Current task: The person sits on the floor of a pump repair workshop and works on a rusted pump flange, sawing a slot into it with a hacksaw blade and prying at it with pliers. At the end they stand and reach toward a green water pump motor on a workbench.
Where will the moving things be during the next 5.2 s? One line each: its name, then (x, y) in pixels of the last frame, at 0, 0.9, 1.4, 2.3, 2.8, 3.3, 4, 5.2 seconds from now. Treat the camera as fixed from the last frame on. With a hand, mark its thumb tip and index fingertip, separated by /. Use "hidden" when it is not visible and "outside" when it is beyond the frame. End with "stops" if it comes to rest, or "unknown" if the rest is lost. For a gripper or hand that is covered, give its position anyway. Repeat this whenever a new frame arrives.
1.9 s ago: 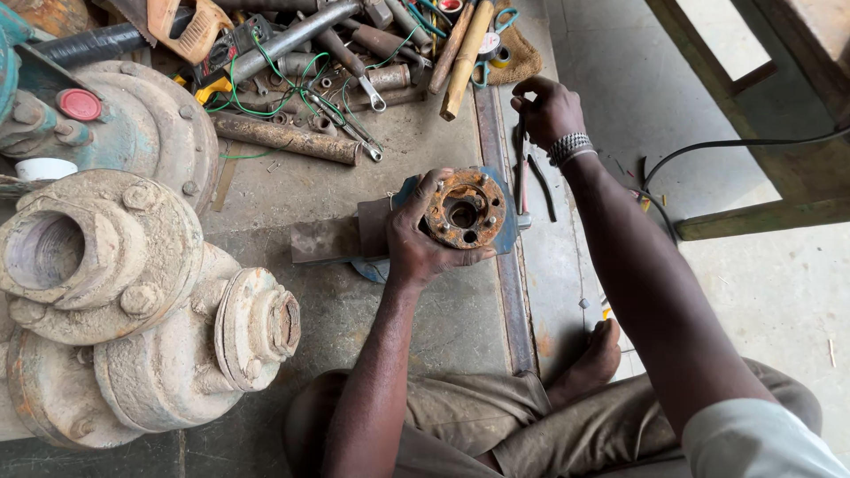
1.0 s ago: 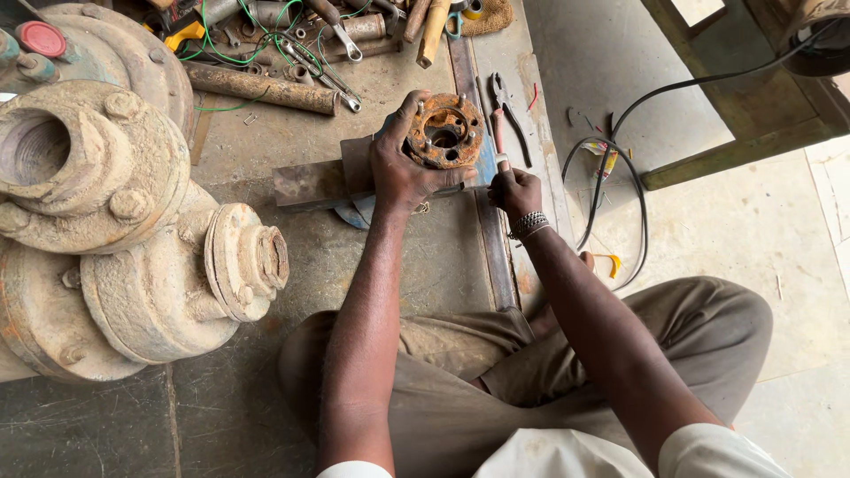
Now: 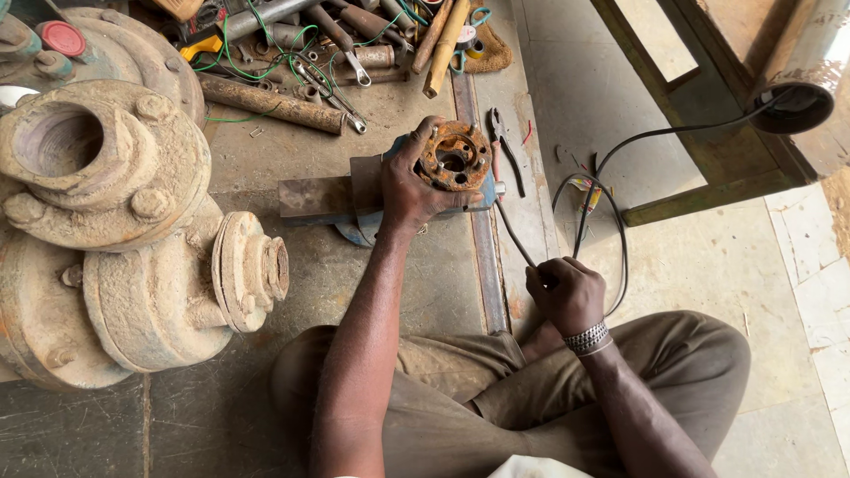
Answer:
steel vise handle: (515, 239) (491, 164) (496, 249) (512, 219) (489, 148) (490, 170) (492, 238) (523, 181)
right hand: (530, 268)/(541, 270) (461, 122)/(469, 119) (496, 177)/(496, 175) (517, 239)/(513, 239) (461, 91)/(475, 82) (464, 120)/(460, 119) (480, 272)/(480, 280) (517, 166)/(514, 189)

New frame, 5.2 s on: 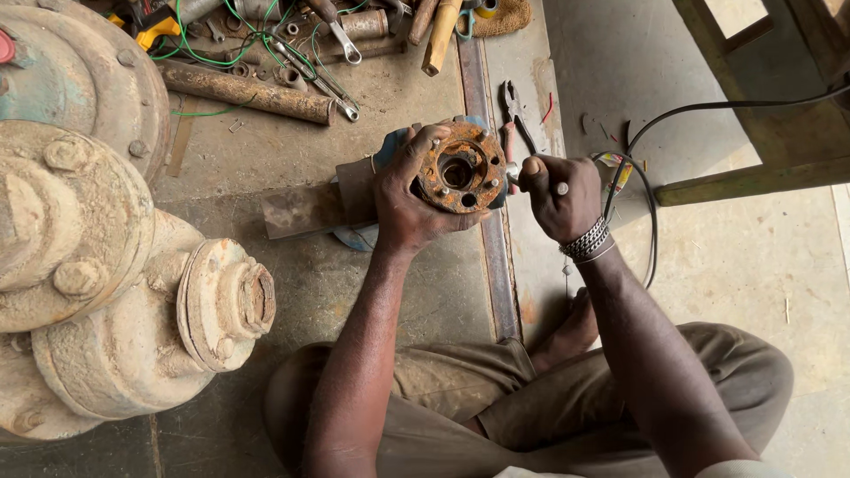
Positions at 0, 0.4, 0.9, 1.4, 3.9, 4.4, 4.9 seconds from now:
rusted pump flange: (461, 169) (463, 163) (463, 168) (466, 192) stops
steel vise handle: (538, 179) (543, 182) (520, 138) (520, 154) hidden hidden hidden
left hand: (489, 212)/(441, 128) (492, 209)/(444, 128) (493, 205)/(446, 121) (390, 99)/(404, 71) (519, 189)/(484, 144) (499, 198)/(459, 180) (494, 183)/(475, 158)
right hand: (530, 164)/(528, 187) (547, 144)/(522, 166) (505, 65)/(501, 104) (504, 85)/(499, 126) unknown

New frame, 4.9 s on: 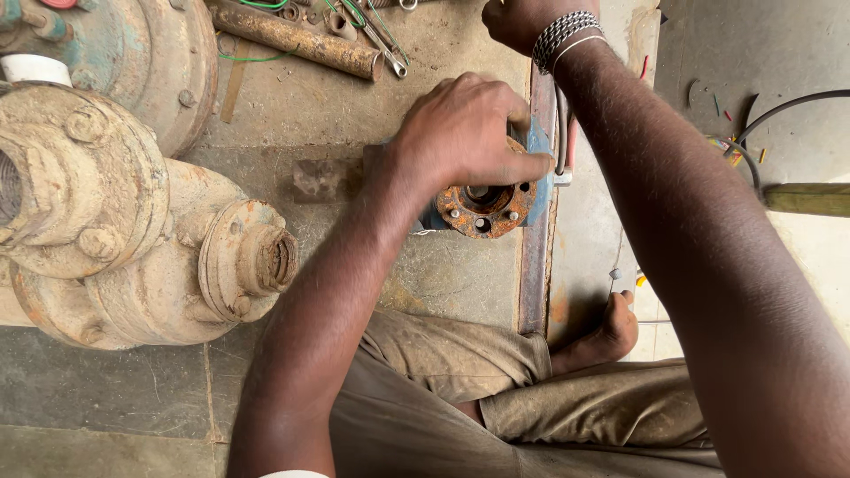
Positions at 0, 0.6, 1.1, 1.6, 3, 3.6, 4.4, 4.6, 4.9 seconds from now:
steel vise handle: hidden (558, 128) (559, 129) (559, 129) (542, 205) (545, 200) (537, 200) (536, 209) (529, 219)
left hand: (535, 173)/(521, 139) (521, 146)/(503, 136) (528, 155)/(502, 154) (530, 145)/(503, 127) (452, 212)/(404, 105) (507, 194)/(427, 130) (543, 159)/(544, 134) (518, 199)/(527, 177) (526, 202)/(523, 188)

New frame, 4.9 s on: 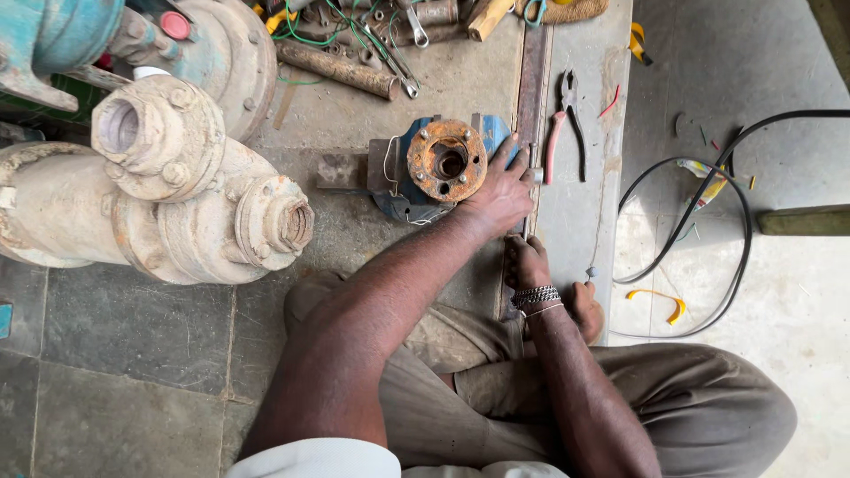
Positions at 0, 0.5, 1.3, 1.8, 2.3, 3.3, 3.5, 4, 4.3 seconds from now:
left hand: (512, 208)/(511, 197) (508, 220)/(509, 206) (500, 211)/(498, 202) (493, 223)/(494, 206) (467, 207)/(442, 130) (441, 177)/(440, 153) (452, 186)/(442, 148) (438, 177)/(441, 159) (442, 180)/(444, 162)
right hand: (512, 234)/(513, 240) (507, 246)/(510, 252) (490, 239)/(507, 245) (510, 220)/(531, 209) (479, 180)/(491, 119) (483, 206)/(508, 149) (490, 208)/(510, 146) (482, 214)/(518, 155) (476, 217)/(522, 157)

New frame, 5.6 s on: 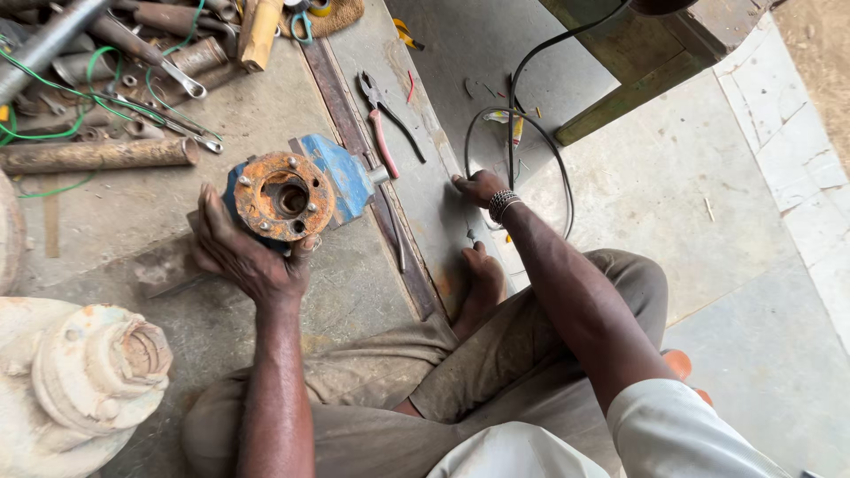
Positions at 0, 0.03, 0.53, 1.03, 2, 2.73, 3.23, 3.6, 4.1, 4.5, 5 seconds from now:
black electrical cable: (513, 119) (511, 116) (472, 74) (374, 100) (329, 118) (537, 155) (630, 222) (582, 193) (473, 255) (449, 135) (516, 175)
left hand: (309, 237)/(216, 205) (304, 236)/(204, 214) (334, 93)/(350, 48) unknown
right hand: (452, 171)/(467, 183) (452, 168)/(468, 180) (470, 241)/(463, 237) (522, 138)/(517, 142) (397, 156)/(399, 151) (430, 194)/(434, 203) (404, 240)/(397, 229) (411, 192)/(421, 174) (270, 4)/(279, 4) outside (411, 2)/outside

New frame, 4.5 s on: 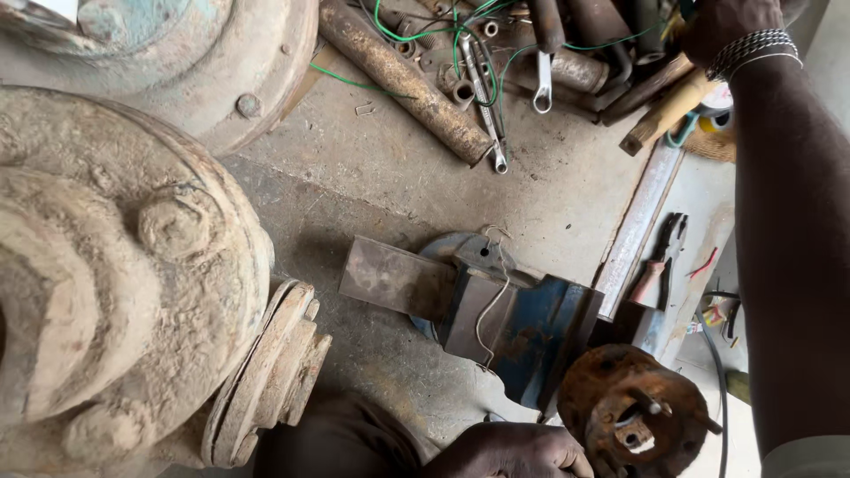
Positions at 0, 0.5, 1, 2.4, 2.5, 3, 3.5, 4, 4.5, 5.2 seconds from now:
black electrical cable: (719, 372) outside outside outside outside outside outside outside outside outside
teal-handled cutting pliers: hidden outside (728, 464) (719, 468) (735, 455) outside (615, 366) (655, 360) stops
left hand: outside (580, 442)/(569, 444) (659, 465)/(651, 445) outside outside outside outside outside (654, 456)/(679, 432) (627, 429)/(647, 416)
right hand: (693, 11)/(698, 10) outside outside/(696, 477) (658, 470)/outside (665, 468)/(674, 462) outside/(719, 466) (602, 386)/(615, 369) outside outside outside

